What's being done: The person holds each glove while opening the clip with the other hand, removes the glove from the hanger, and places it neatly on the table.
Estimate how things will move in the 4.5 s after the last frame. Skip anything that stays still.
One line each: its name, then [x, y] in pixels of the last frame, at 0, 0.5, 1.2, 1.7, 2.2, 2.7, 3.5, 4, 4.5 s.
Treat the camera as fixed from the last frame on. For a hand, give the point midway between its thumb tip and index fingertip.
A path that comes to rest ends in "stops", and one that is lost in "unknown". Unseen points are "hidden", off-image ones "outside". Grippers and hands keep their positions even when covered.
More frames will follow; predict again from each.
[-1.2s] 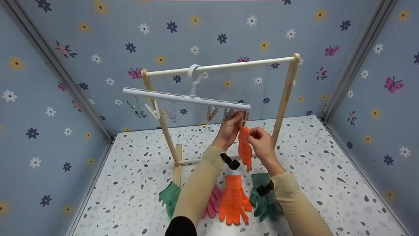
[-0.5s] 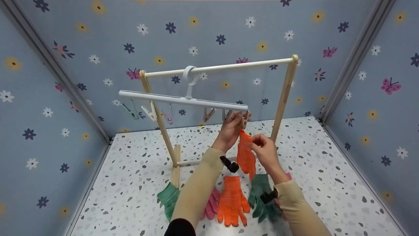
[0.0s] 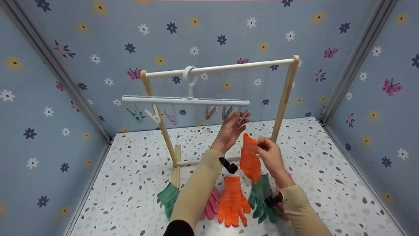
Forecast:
orange glove: [250, 158] [260, 164] [283, 172] [294, 177] [302, 177] [314, 180] [323, 185] hidden hidden
left hand: [236, 111] [235, 109] [229, 108] [225, 108] [223, 112] [219, 123] [204, 137] [190, 151] unknown
right hand: [249, 142] [260, 147] [284, 154] [300, 158] [307, 158] [320, 160] [323, 164] unknown

